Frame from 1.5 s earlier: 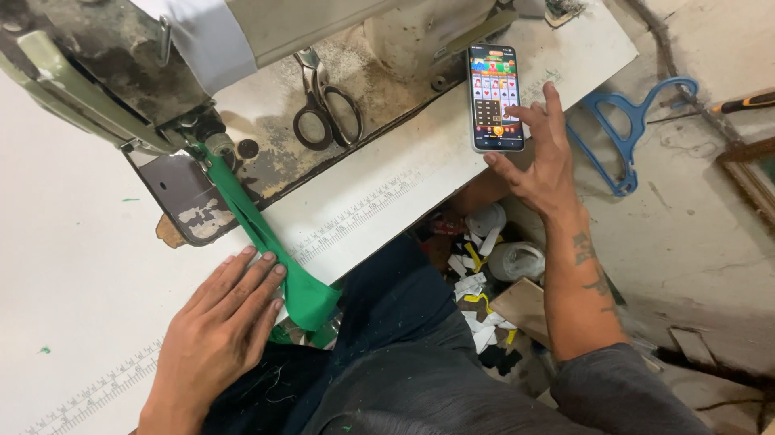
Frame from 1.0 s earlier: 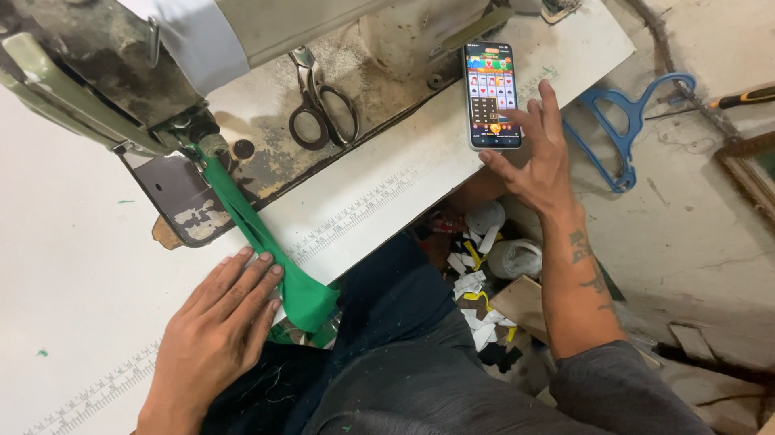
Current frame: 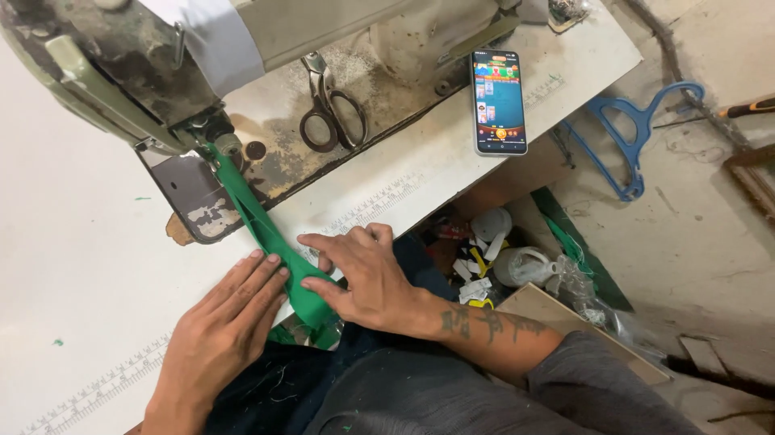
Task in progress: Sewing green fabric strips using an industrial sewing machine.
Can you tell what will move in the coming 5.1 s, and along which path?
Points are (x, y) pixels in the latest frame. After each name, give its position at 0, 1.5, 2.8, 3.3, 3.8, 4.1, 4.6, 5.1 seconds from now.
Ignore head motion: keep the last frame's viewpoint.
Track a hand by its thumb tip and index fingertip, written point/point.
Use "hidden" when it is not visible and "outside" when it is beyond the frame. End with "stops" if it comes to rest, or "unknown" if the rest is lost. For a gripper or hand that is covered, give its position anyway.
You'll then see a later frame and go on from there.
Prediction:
green fabric strip: (274, 244) (276, 263) (270, 234) (266, 252) (269, 255) (278, 255) (288, 263) (285, 261)
left hand: (285, 302)/(287, 272) (293, 310)/(296, 274) (258, 269)/(269, 236) (292, 318)/(284, 305) (300, 319)/(291, 314) (288, 305)/(271, 284) (275, 296)/(275, 267) (297, 308)/(294, 267)
right hand: (305, 284)/(301, 241) (278, 259)/(262, 223) (269, 269)/(248, 196) (301, 312)/(289, 267) (317, 314)/(281, 293) (319, 312)/(291, 288) (321, 309)/(296, 299) (335, 360)/(306, 290)

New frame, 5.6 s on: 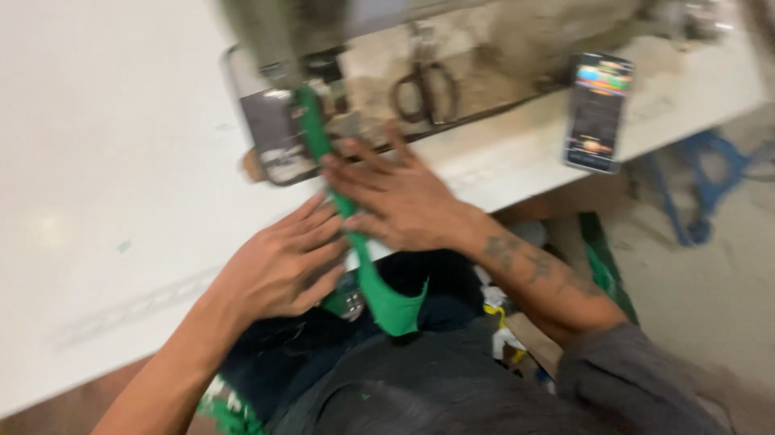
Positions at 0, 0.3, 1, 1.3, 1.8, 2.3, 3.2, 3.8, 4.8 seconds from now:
green fabric strip: (346, 213) (346, 219) (347, 213) (346, 212) (338, 196) (338, 213) (341, 204) (336, 204) (337, 209)
left hand: (346, 268)/(348, 249) (343, 278)/(356, 242) (348, 272)/(345, 236) (344, 270)/(346, 230) (325, 221)/(329, 189) (335, 212)/(324, 178) (370, 300)/(357, 289) (351, 286)/(343, 278) (336, 270)/(349, 235)
right hand: (345, 227)/(322, 168) (342, 245)/(320, 184) (350, 253)/(324, 186) (360, 256)/(326, 194) (345, 217)/(318, 149) (573, 182)/(605, 143) (366, 269)/(339, 245) (361, 271)/(343, 243) (576, 180)/(605, 145)

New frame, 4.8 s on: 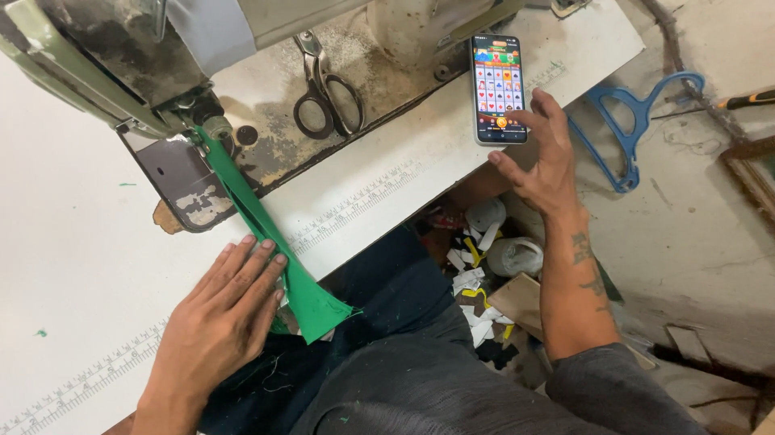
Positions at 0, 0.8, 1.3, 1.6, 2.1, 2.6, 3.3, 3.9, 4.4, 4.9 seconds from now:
green fabric strip: (266, 234) (268, 231) (269, 230) (267, 234) (267, 227) (263, 235) (261, 222) (255, 213) (245, 217) (246, 217)
left hand: (280, 295)/(284, 257) (281, 294)/(280, 247) (278, 288)/(276, 247) (277, 286)/(272, 253) (288, 275)/(283, 251) (283, 285)/(284, 261) (275, 280)/(270, 255) (258, 259)/(256, 225) (257, 275)/(249, 270) (287, 278)/(278, 272)
right hand: (495, 154)/(512, 116) (313, 305)/(312, 263) (316, 304)/(318, 268) (467, 176)/(483, 147) (326, 292)/(333, 281) (262, 252)/(227, 200) (292, 274)/(236, 209) (268, 262)/(273, 246) (275, 250)/(281, 232) (281, 255)/(285, 236)

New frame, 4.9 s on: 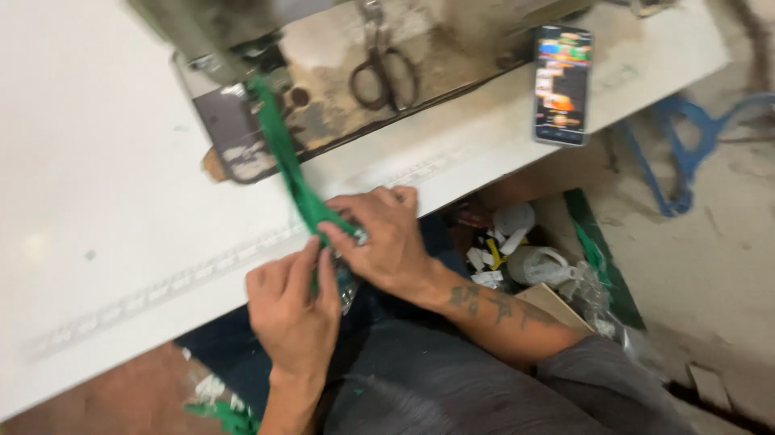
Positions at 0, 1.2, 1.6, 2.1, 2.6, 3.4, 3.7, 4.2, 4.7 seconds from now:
green fabric strip: (294, 181) (302, 176) (295, 177) (301, 180) (299, 169) (302, 156) (288, 146) (284, 136) (285, 140)
left hand: (325, 248)/(317, 241) (332, 271)/(333, 252) (320, 276)/(327, 255) (316, 233)/(310, 209) (329, 244)/(322, 229) (312, 202)/(290, 188) (306, 195)/(287, 172) (301, 220)/(307, 194) (301, 217)/(301, 190)
right hand: (321, 225)/(328, 207) (318, 191)/(309, 162) (310, 216)/(283, 173) (318, 213)/(288, 164) (328, 225)/(288, 180) (316, 195)/(277, 145) (301, 205)/(292, 162) (298, 180)/(295, 158) (307, 182)/(301, 163)

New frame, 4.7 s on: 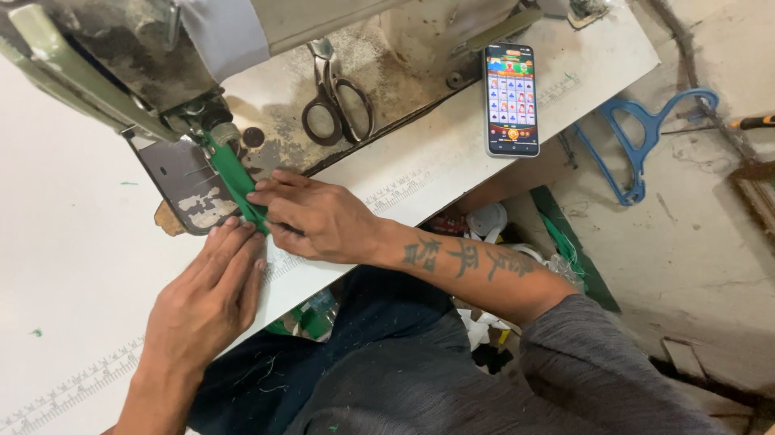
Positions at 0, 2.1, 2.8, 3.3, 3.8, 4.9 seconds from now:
green fabric strip: (237, 185) hidden (213, 146) (213, 146) (212, 138) (230, 116)
right hand: (266, 223)/(257, 206) (323, 212)/(312, 157) (511, 162)/(545, 116) (290, 113)/(286, 72) (236, 88)/(259, 99) (277, 118)/(231, 123)

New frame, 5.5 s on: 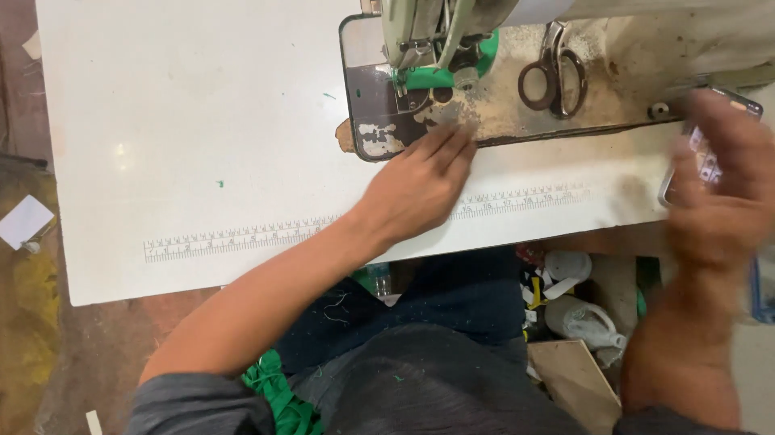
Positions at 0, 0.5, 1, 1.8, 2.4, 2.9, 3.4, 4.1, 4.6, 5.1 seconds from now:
green fabric strip: (436, 77) (423, 70) (477, 32) (457, 88) (464, 182) (451, 277) (439, 279) (422, 265) (426, 234) (411, 226)
left hand: (456, 170)/(472, 142) (506, 95)/(478, 38) (487, 96)/(470, 40) (433, 144)/(452, 125) (457, 106)/(447, 78) (403, 354)/(425, 357) (455, 175)/(457, 137) (409, 153)/(422, 119) (416, 311)/(418, 304) (364, 305)/(368, 306)

